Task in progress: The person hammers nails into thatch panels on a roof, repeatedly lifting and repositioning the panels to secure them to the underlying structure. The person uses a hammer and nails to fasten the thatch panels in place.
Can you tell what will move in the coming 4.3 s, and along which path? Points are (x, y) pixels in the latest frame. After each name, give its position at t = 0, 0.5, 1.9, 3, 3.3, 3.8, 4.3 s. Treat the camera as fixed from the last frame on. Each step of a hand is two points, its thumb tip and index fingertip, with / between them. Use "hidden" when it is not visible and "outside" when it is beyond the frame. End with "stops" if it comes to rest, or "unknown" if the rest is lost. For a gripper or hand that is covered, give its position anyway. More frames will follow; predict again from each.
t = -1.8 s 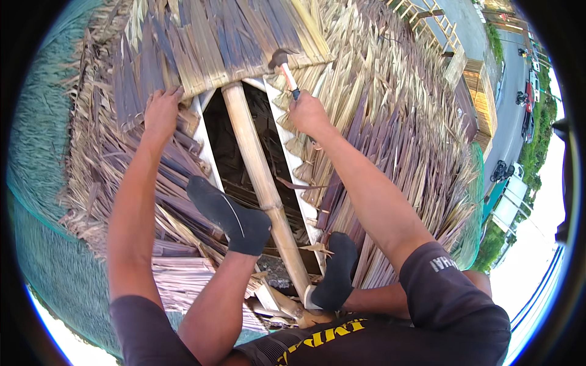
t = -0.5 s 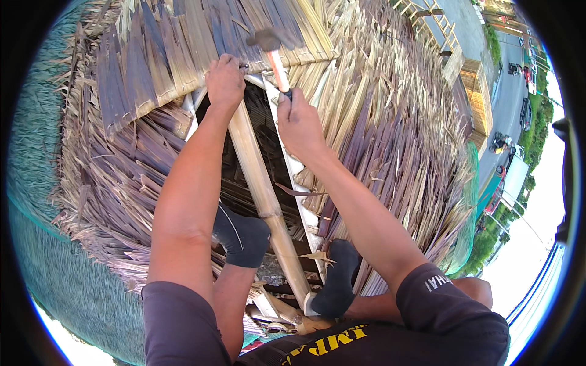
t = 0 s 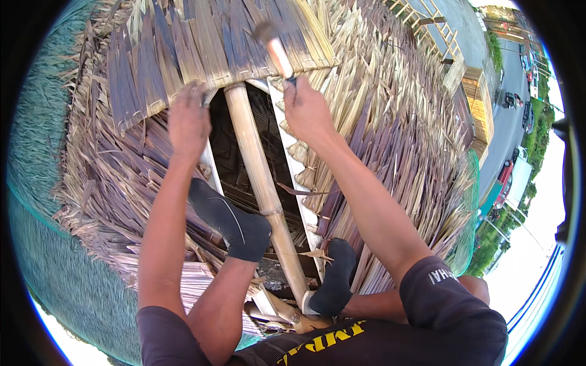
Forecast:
claw hammer: (282, 62) (256, 89) (157, 286) outside outside hidden (257, 121)
left hand: (205, 106)/(201, 84) (213, 129)/(181, 104) (146, 279)/(132, 258) outside outside outside (244, 159)/(245, 152)
right hand: (285, 92)/(295, 98) (265, 112)/(277, 114) (220, 311)/(232, 281) outside outside outside (243, 153)/(255, 154)

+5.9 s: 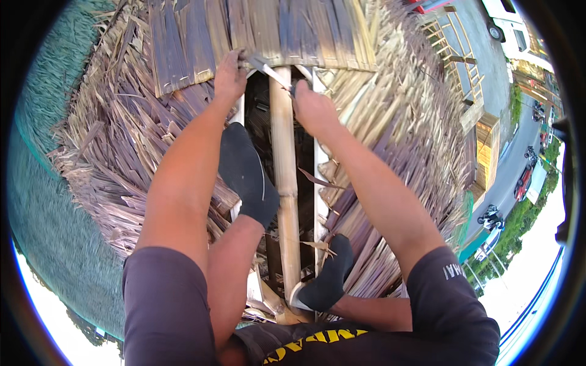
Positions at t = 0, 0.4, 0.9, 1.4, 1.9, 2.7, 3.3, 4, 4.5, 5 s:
claw hammer: (274, 76) (468, 75) (529, 309) (419, 337) (367, 329) (420, 352) (508, 344) (503, 159) (392, 110) (339, 95)
palm thatch panel: hidden hidden hidden (350, 351) (350, 351) outside outside (399, 22) (270, 5) (270, 35)
left hand: (241, 70)/(243, 51) (430, 101)/(419, 76) (499, 320)/(513, 300) (432, 342)/(432, 339) (401, 346)/(400, 345) (400, 355)/(400, 353) (495, 332)/(499, 326) (281, 34)/(279, 26) (255, 51)/(253, 48) (260, 72)/(260, 70)
right hand: (294, 88)/(302, 84) (444, 82)/(440, 106) (505, 323)/(507, 311) (407, 340)/(403, 339) (356, 330)/(357, 331) (406, 356)/(405, 356) (488, 356)/(488, 349) (479, 216)/(476, 192) (376, 129)/(375, 141) (335, 117)/(339, 125)

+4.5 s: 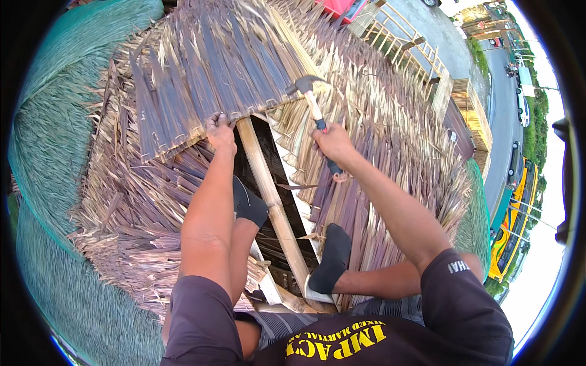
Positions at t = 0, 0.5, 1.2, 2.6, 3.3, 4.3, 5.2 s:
claw hammer: (316, 114) (289, 123) (292, 124) (292, 125) (245, 139) (240, 136) (443, 107)
palm thatch panel: (220, 78) (231, 96) stops
left hand: (221, 113)/(220, 112) (232, 128)/(232, 127) (268, 120)/(265, 117) (275, 141)/(278, 130) (213, 136)/(211, 132) (211, 140)/(210, 130) (423, 147)/(418, 121)
right hand: (310, 132)/(315, 141) (292, 140)/(298, 144) (294, 141)/(300, 145) (288, 139)/(291, 144) (249, 158)/(262, 158) (239, 149)/(250, 147) (424, 134)/(424, 145)

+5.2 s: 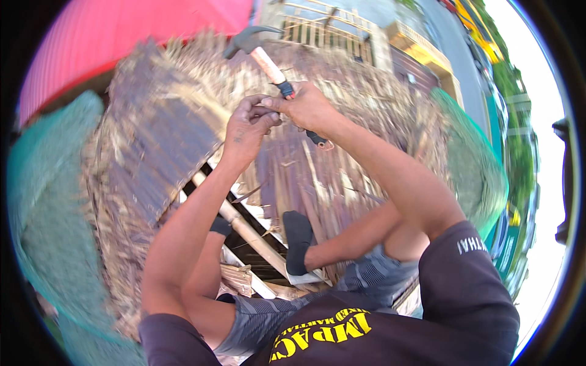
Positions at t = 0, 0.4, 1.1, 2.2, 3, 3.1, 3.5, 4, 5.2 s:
claw hammer: (273, 75) (472, 188) (426, 266) (453, 224) (429, 239) (438, 231) (424, 150) (238, 166) (222, 158)
palm thatch panel: hidden (443, 292) (443, 292) (457, 253) (446, 112) (430, 86) (178, 94) (172, 151) (167, 161)
left hand: (277, 115)/(269, 98) (437, 169)/(437, 163) (445, 249)/(445, 248) (444, 203)/(440, 193) (341, 45)/(334, 40) (316, 58)/(307, 53) (151, 127)/(146, 126) (178, 183)/(177, 183) (215, 167)/(212, 165)
right hand: (266, 107)/(281, 113) (465, 196)/(466, 188) (423, 276)/(423, 275) (445, 234)/(443, 220) (422, 244)/(424, 240) (431, 236)/(432, 234) (415, 168)/(410, 148) (245, 175)/(245, 167) (230, 171)/(234, 166)

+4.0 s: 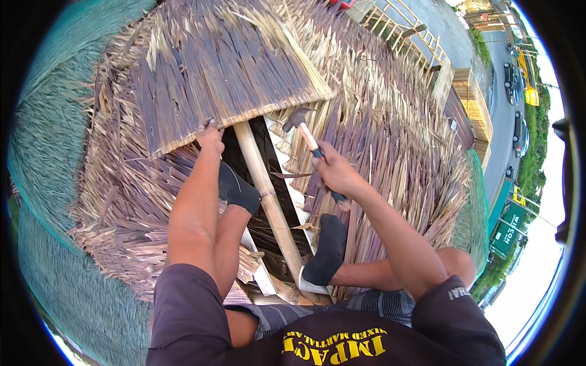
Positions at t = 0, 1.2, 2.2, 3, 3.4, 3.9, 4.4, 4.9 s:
claw hammer: (310, 143) (286, 120) (287, 122) (285, 119) (134, 310) outside outside hidden
palm thatch panel: (229, 81) (221, 91) stops
left hand: (211, 118)/(209, 118) (266, 122)/(262, 117) (256, 117)/(261, 120) (214, 125)/(208, 128) (144, 294)/(143, 285) (267, 346)/(263, 343) (267, 347)/(262, 343) unknown
right hand: (315, 159)/(316, 148) (290, 140)/(296, 136) (291, 138)/(298, 138) (286, 135)/(292, 134) (192, 322)/(170, 298) outside outside unknown

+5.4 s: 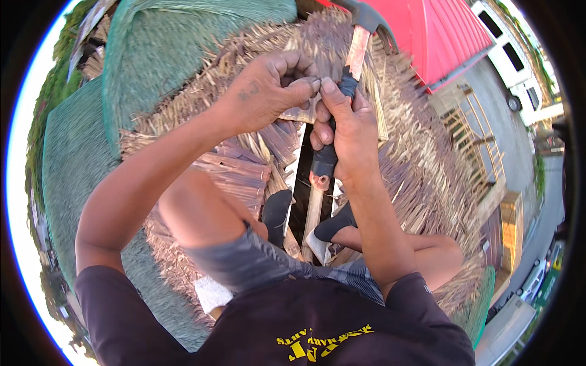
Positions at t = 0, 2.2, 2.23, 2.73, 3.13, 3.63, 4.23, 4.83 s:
claw hammer: (350, 78) (317, 121) (314, 125) (378, 120) (490, 261) (383, 333) (472, 249) (375, 147)
palm thatch panel: hidden hidden hidden hidden (424, 356) (358, 360) (504, 306) (345, 85)
small metal nails: (316, 82) hidden hidden (370, 137) (446, 219) (424, 297) hidden hidden
left hand: (311, 86)/(309, 82) (296, 132)/(297, 119) (297, 131)/(297, 119) (370, 142)/(372, 135) (444, 221)/(447, 218) (423, 294)/(426, 294) (497, 195)/(498, 189) (325, 92)/(322, 90)
right hand: (328, 81)/(328, 94) (315, 132)/(322, 134) (315, 136)/(322, 138) (373, 137)/(375, 140) (473, 266)/(473, 266) (377, 319)/(375, 334) (458, 272)/(469, 271) (384, 170)/(384, 165)

